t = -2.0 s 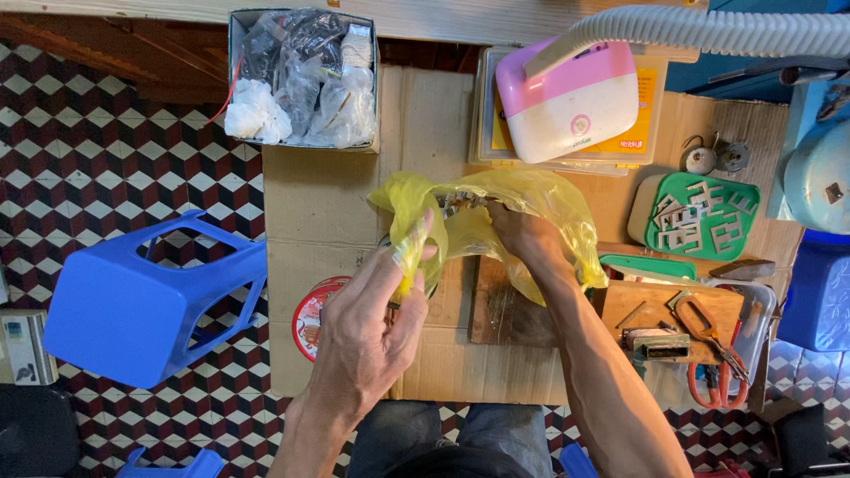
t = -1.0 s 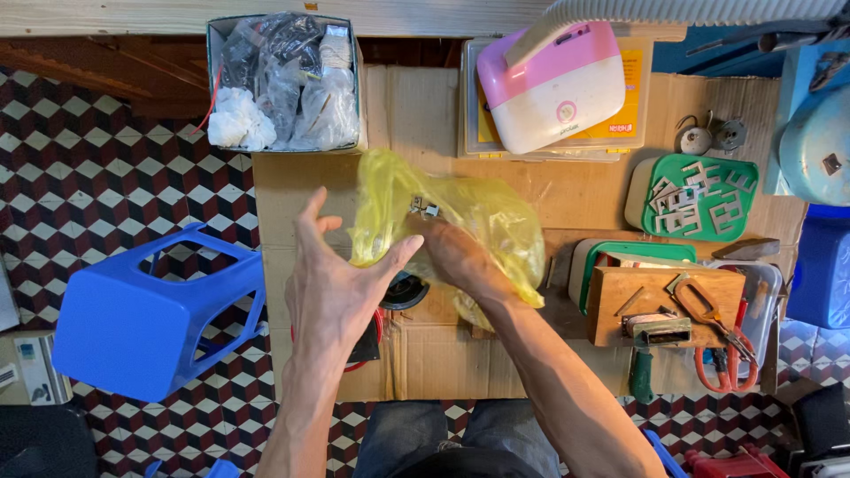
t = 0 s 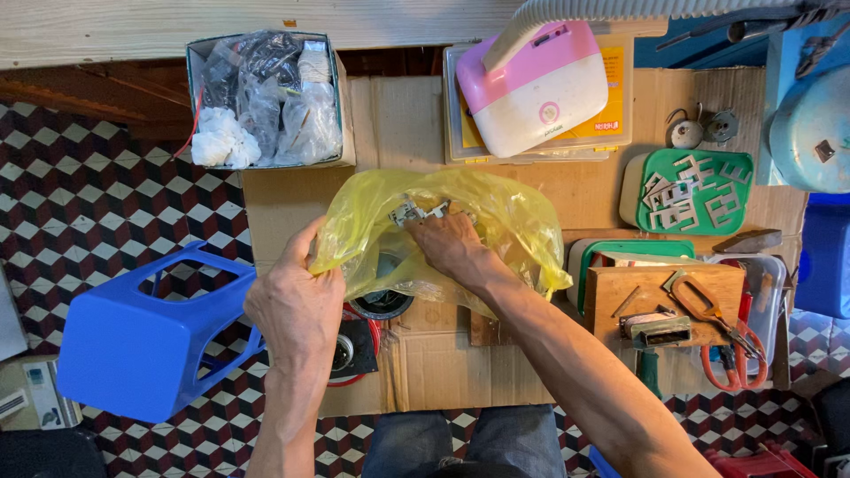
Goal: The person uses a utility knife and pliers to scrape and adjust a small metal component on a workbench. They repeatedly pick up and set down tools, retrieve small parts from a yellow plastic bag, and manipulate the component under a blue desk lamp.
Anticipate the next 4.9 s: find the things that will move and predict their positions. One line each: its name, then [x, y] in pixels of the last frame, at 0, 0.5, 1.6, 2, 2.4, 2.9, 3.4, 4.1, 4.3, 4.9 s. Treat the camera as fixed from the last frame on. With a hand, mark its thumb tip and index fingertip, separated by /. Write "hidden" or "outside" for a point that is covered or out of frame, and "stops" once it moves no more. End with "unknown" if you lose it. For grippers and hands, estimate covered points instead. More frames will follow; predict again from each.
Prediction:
yellow plastic bag: [441, 228] [422, 238] [461, 154] stops
small brass metal component: hidden hidden [492, 316] [475, 324] [476, 366] [524, 404] [649, 339] [666, 338] [671, 338] [690, 338]
left hand: [332, 254]/[324, 224] [303, 244]/[297, 224] [366, 296]/[363, 281] [384, 279]/[372, 272] [422, 366]/[419, 357] [387, 301]/[382, 304] [578, 334]/[571, 324] [636, 323]/[637, 309] [653, 329]/[650, 316] [686, 346]/[677, 325]
right hand: [431, 234]/[402, 210] [441, 256]/[432, 242] [500, 328]/[494, 304] [486, 342]/[480, 316] [482, 379]/[475, 372] [530, 417]/[529, 418] [659, 351]/[652, 343] [676, 322]/[665, 317] [705, 293]/[703, 282] [772, 293]/[750, 292]

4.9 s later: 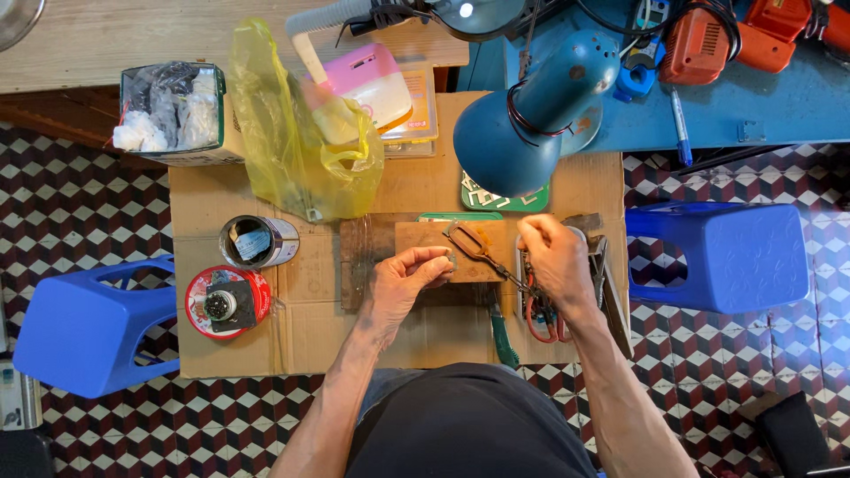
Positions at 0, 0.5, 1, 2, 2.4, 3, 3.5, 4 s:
green-handled utility knife: [501, 333] [501, 333] [501, 333] [511, 351] [516, 360] [495, 313] [490, 301] [485, 291]
small brass metal component: [450, 259] [443, 258] [438, 269] [448, 296] [449, 281] [474, 255] [470, 239] [465, 224]
left hand: [439, 262]/[447, 253] [434, 264]/[441, 261] [429, 280]/[434, 274] [432, 305]/[447, 298] [433, 290]/[446, 283] [458, 252]/[467, 248] [456, 226]/[464, 228] [450, 214]/[460, 222]
right hand: [526, 226]/[522, 231] [628, 296]/[609, 302] [615, 289]/[607, 288] [488, 335]/[497, 311] [510, 381]/[519, 353] [504, 269]/[467, 254] [499, 256]/[466, 243] [493, 248]/[473, 227]

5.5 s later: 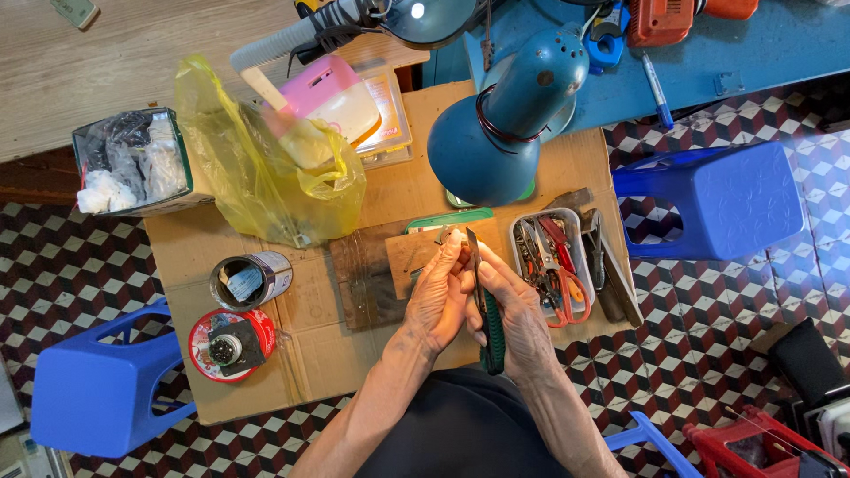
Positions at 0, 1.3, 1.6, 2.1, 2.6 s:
small brass metal component: [462, 238] [455, 238] [475, 258] [461, 252] [474, 244]
left hand: [450, 237]/[464, 241] [441, 239]/[461, 236] [447, 251]/[455, 237] [446, 258]/[454, 252] [463, 243]/[474, 244]

